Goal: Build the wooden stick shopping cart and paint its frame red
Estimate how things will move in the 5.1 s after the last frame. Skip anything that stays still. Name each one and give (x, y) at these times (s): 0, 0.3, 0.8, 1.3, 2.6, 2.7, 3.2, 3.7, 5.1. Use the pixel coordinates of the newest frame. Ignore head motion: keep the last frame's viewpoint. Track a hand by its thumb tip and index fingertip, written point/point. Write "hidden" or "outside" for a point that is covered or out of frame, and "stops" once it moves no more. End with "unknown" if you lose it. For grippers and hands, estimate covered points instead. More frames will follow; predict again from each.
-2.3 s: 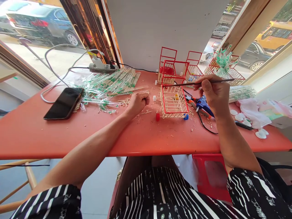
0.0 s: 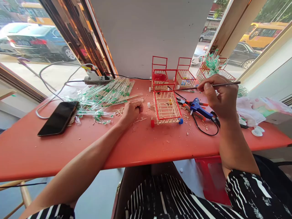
thin dark paintbrush: (208, 86) (210, 85) (208, 86) (213, 85) (221, 85) (221, 87) (215, 83) (211, 85) (213, 85)
right hand: (204, 84)/(197, 90) (204, 83)/(198, 90) (205, 83)/(198, 90) (209, 80)/(202, 90) (217, 80)/(212, 87) (217, 81)/(214, 88) (216, 76)/(209, 84) (210, 79)/(206, 88) (212, 84)/(210, 86)

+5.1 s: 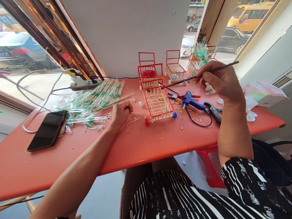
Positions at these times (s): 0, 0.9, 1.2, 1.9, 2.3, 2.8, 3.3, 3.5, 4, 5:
thin dark paintbrush: (200, 75) (202, 77) (208, 77) (206, 78) (194, 78) (203, 79) (197, 72) (200, 82) (187, 84) outside
left hand: (127, 112)/(131, 113) (127, 112)/(130, 113) (127, 112)/(131, 113) (127, 112)/(131, 113) (127, 111)/(131, 113) (127, 111)/(131, 113) (128, 110)/(131, 112) (128, 110)/(132, 112) (127, 109)/(131, 111) (115, 103)/(120, 102)
right hand: (198, 74)/(197, 77) (202, 78)/(198, 81) (207, 77)/(204, 79) (205, 77)/(201, 80) (197, 73)/(196, 75) (203, 73)/(204, 76) (197, 69)/(196, 73) (196, 80)/(195, 86) (192, 74)/(196, 78) (269, 7)/outside

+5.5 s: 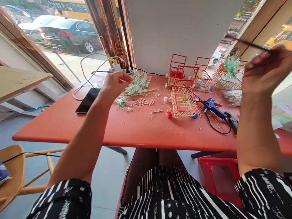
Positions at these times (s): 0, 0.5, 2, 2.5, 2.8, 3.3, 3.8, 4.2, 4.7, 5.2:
thin dark paintbrush: (251, 55) (216, 83) (208, 93) (206, 94) (206, 94) (201, 99) (199, 99) (195, 92) (195, 88) (200, 87)
clear and green plastic wrapper: hidden hidden (145, 95) (142, 96) (145, 90) (167, 94) (168, 98) (166, 98) (162, 98) (152, 87)
left hand: (128, 85)/(133, 82) (120, 101)/(123, 102) (139, 96)/(141, 95) (137, 98)/(137, 99) (140, 91)/(142, 90) (162, 94)/(161, 97) (167, 97)/(165, 97) (165, 96)/(162, 97) (164, 95)/(160, 95) (158, 84)/(149, 85)

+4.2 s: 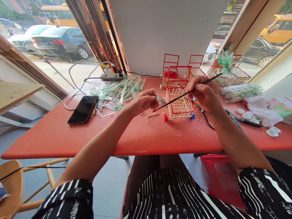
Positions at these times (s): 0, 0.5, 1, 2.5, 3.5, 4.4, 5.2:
thin dark paintbrush: (188, 92) (188, 88) (193, 86) (192, 94) (190, 96) (189, 98) (223, 77)
clear and green plastic wrapper: (160, 100) (156, 101) (144, 90) (156, 104) (152, 103) (151, 105) (136, 100)
left hand: (158, 99)/(155, 100) (158, 98)/(153, 98) (150, 87)/(141, 88) (159, 106)/(160, 101) (156, 108)/(154, 106) (152, 109)/(150, 108) (133, 103)/(131, 102)
right hand: (191, 86)/(190, 90) (195, 81)/(193, 86) (198, 82)/(195, 85) (192, 89)/(188, 96) (190, 94)/(187, 98) (188, 95)/(186, 100) (238, 68)/(239, 78)

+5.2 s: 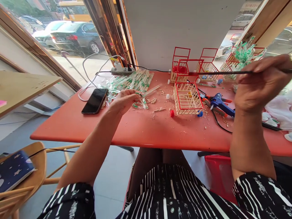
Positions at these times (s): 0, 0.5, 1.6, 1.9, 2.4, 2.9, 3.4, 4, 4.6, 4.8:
thin dark paintbrush: (240, 72) (248, 60) (280, 63) (256, 75) (250, 77) (247, 78) (243, 80) (241, 81) (227, 85) (221, 87)
clear and green plastic wrapper: (144, 95) (140, 95) (161, 105) (161, 105) (161, 105) (161, 105) (163, 104) (150, 94) hidden hidden
left hand: (141, 97)/(139, 96) (137, 95)/(135, 95) (148, 94)/(146, 100) (149, 93)/(150, 95) (158, 95)/(158, 94) (160, 105)/(157, 107) (163, 105)/(158, 107) (148, 94)/(143, 94) (169, 88)/(170, 85) (171, 90)/(171, 87)
right hand: (260, 62)/(259, 73) (282, 63)/(284, 60) (287, 52)/(275, 66) (257, 72)/(251, 74) (256, 73)/(250, 76) (246, 77)/(242, 79) (243, 79)/(240, 80) (244, 74)/(239, 80) (228, 79)/(219, 86) (219, 85)/(212, 89)

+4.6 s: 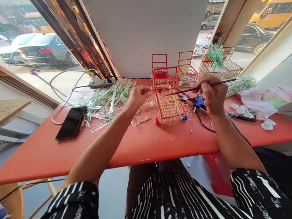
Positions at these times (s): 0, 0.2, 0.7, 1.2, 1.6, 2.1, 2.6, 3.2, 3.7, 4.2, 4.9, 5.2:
thin dark paintbrush: (201, 88) (196, 91) (186, 96) (219, 85) (209, 86) (212, 83) (196, 53) (177, 63) (175, 63) (207, 49) (215, 81) (213, 83)
left hand: (151, 95)/(151, 92) (153, 97)/(153, 93) (154, 100)/(154, 95) (154, 102)/(154, 97) (156, 104)/(156, 97) (156, 103)/(157, 97) (156, 101)/(159, 99) (156, 103)/(159, 100) (156, 103)/(159, 100) (156, 103)/(159, 102) stops
right hand: (200, 83)/(194, 90) (193, 89)/(188, 93) (185, 97)/(181, 98) (213, 82)/(205, 87) (206, 81)/(198, 87) (212, 77)/(204, 84) (197, 49)/(197, 51) (174, 64)/(175, 64) (176, 64)/(174, 63) (210, 48)/(209, 48) (214, 78)/(211, 82) (212, 77)/(210, 85)

